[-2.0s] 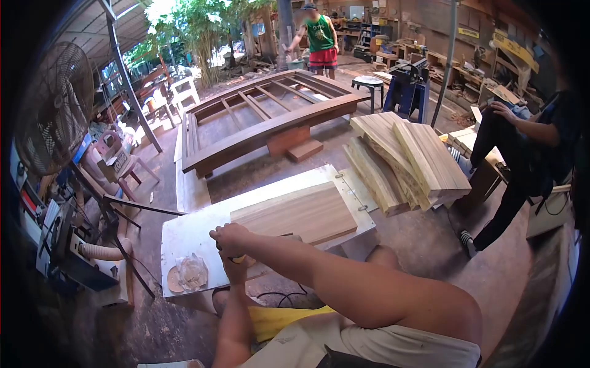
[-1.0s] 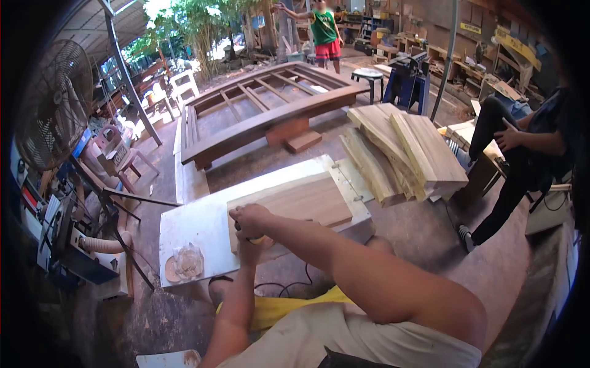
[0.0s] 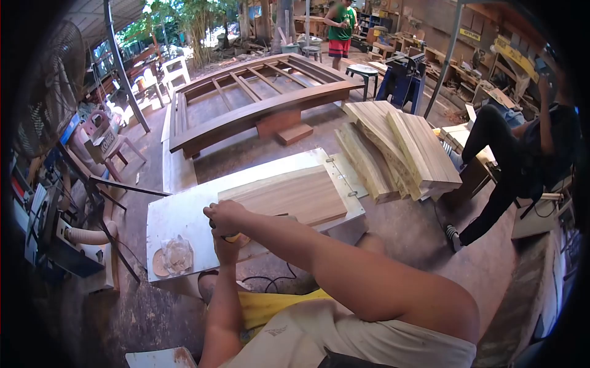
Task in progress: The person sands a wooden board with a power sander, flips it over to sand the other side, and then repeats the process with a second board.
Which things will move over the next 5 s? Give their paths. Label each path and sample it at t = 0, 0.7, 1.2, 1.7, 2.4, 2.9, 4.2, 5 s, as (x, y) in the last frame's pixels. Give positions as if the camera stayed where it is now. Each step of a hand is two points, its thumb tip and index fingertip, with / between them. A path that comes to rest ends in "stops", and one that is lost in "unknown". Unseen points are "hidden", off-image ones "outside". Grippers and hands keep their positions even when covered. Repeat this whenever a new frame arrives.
yellow and black power sander: (232, 234) (223, 237) (237, 231) (267, 222) (314, 211) (337, 200) (251, 208) (236, 201)
left hand: (244, 235)/(220, 225) (232, 237)/(211, 229) (247, 233)/(225, 221) (278, 227)/(254, 216) (289, 218)/(281, 204) (249, 208)/(231, 198) (260, 210)/(244, 196) (253, 204)/(231, 194)
right hand: (217, 233)/(212, 216) (209, 237)/(202, 220) (223, 231)/(217, 213) (250, 224)/(246, 204) (301, 204)/(298, 188) (328, 191)/(327, 178) (235, 204)/(232, 189) (228, 200)/(223, 185)

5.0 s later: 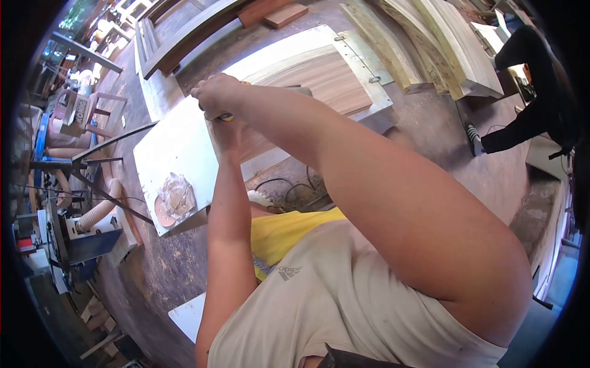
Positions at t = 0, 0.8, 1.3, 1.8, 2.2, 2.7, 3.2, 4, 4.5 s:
yellow and black power sander: (223, 112) (323, 69) (330, 52) (254, 83) (210, 105) (205, 105) (245, 80) (321, 49) (326, 63)
left hand: (246, 109)/(216, 103) (300, 92)/(284, 74) (220, 118)/(205, 115) (214, 119)/(195, 116) (223, 114)/(193, 115) (225, 112)/(193, 113) (225, 115)/(206, 113) (227, 116)/(209, 114) (234, 117)/(211, 110)
right hand: (211, 115)/(201, 98) (307, 58)/(303, 40) (313, 39)/(312, 24) (234, 77)/(229, 61) (190, 102)/(185, 85) (183, 99)/(179, 84) (225, 69)/(224, 53) (306, 32)/(306, 18) (309, 49)/(307, 35)

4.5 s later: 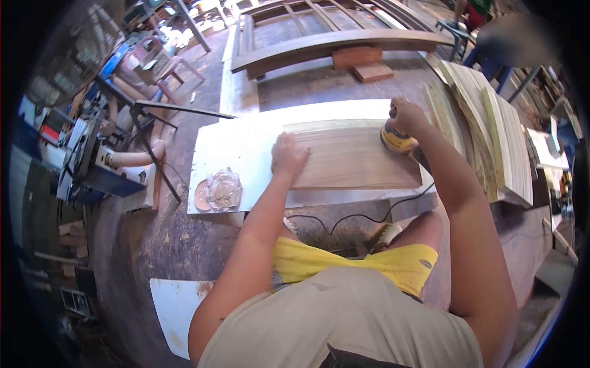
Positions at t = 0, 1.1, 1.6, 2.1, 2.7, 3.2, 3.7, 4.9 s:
yellow and black power sander: (399, 137) (298, 163) (307, 162) (303, 162) (300, 168) (306, 170) stops
left hand: (308, 149)/(291, 134) (313, 159)/(294, 142) (319, 165)/(302, 146) (312, 171)/(295, 151) (312, 175)/(289, 151) (311, 180)/(292, 157) (304, 181)/(286, 162) (310, 171)/(302, 158)
right hand: (391, 120)/(393, 107) (286, 153)/(278, 136) (286, 159)/(281, 141) (282, 158)/(276, 136) (279, 160)/(274, 141) (285, 161)/(282, 143) (283, 163)/(281, 145) (280, 167)/(276, 145)

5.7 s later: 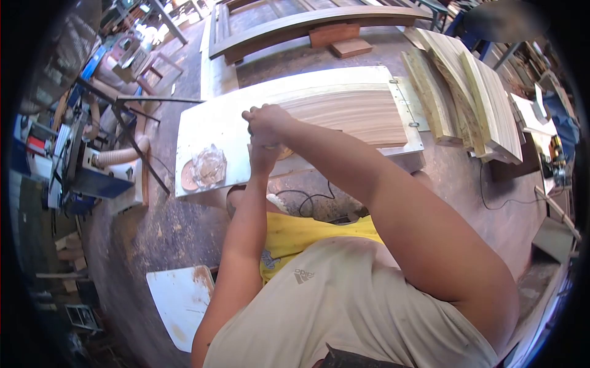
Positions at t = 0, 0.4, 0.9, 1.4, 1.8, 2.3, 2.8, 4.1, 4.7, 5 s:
yellow and black power sander: (277, 145) (324, 139) (398, 133) (394, 111) (349, 113) (282, 121) (271, 118) (381, 92) (341, 83) (292, 89)
left hand: (286, 142)/(272, 129) (334, 138)/(322, 120) (399, 135)/(395, 117) (290, 120)/(280, 108) (291, 124)/(274, 112) (293, 128)/(271, 109) (290, 119)/(261, 106) (286, 118)/(269, 105) (283, 117)/(264, 108) (282, 117)/(261, 107)
right hand: (256, 139)/(251, 119) (310, 129)/(306, 108) (384, 116)/(384, 99) (384, 96)/(387, 83) (336, 99)/(337, 86) (266, 115)/(265, 98) (256, 111)/(255, 96) (372, 74)/(375, 63) (327, 68)/(329, 56) (277, 77)/(277, 65)

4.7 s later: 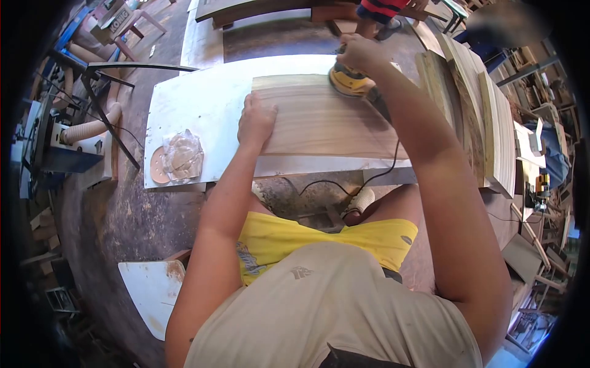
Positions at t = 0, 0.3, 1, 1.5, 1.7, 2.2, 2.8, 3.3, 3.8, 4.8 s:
yellow and black power sander: (352, 78) (292, 75) (272, 82) (361, 80) (387, 84) (392, 83) (289, 76) (258, 87) (331, 79) (371, 123)
left hand: (275, 107)/(254, 92) (275, 107)/(250, 90) (272, 107)/(249, 89) (274, 108)/(255, 94) (272, 110)/(257, 94) (275, 110)/(250, 93) (275, 108)/(247, 90) (275, 107)/(243, 85) (276, 109)/(258, 95) (261, 108)/(254, 94)
right hand: (340, 58)/(344, 43) (276, 58)/(278, 42) (259, 61)/(260, 46) (355, 58)/(356, 45) (383, 64)/(383, 54) (389, 64)/(393, 55) (273, 59)/(274, 43) (239, 70)/(236, 54) (319, 60)/(318, 44) (360, 108)/(361, 91)

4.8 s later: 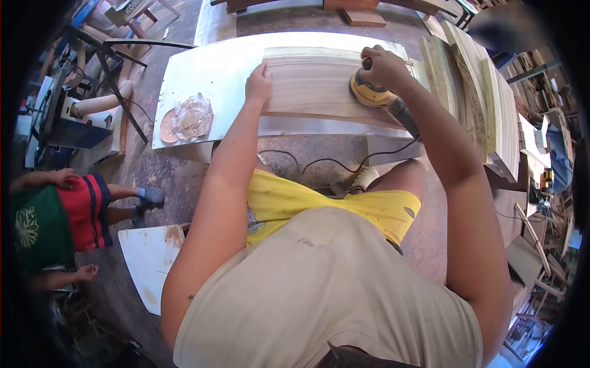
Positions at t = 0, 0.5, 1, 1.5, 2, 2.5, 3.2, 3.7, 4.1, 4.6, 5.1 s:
yellow and black power sander: (372, 87) (288, 91) (325, 102) (422, 102) (471, 118) (475, 134) (470, 107) (372, 29) (366, 21) (365, 30) (365, 36)
light wooden board: (330, 85) (330, 85) (330, 85) (330, 85) (330, 85) (330, 85) (340, 61) (334, 61) (328, 59) stops
left hand: (270, 74)/(264, 63) (246, 95)/(247, 91) (257, 99)/(251, 95) (301, 147)/(288, 112) (328, 137)/(343, 106) (285, 136)/(301, 110) (264, 86)/(269, 60) (268, 56)/(256, 43) (281, 53)/(267, 35) (336, 53)/(329, 6) (361, 53)/(346, 15)
right hand: (362, 73)/(364, 59) (269, 80)/(267, 60) (313, 95)/(305, 67) (422, 94)/(433, 69) (485, 112)/(502, 98) (488, 129)/(503, 116) (485, 90)/(494, 69) (359, 7)/outside (350, 2)/outside (344, 9)/outside (332, 14)/outside

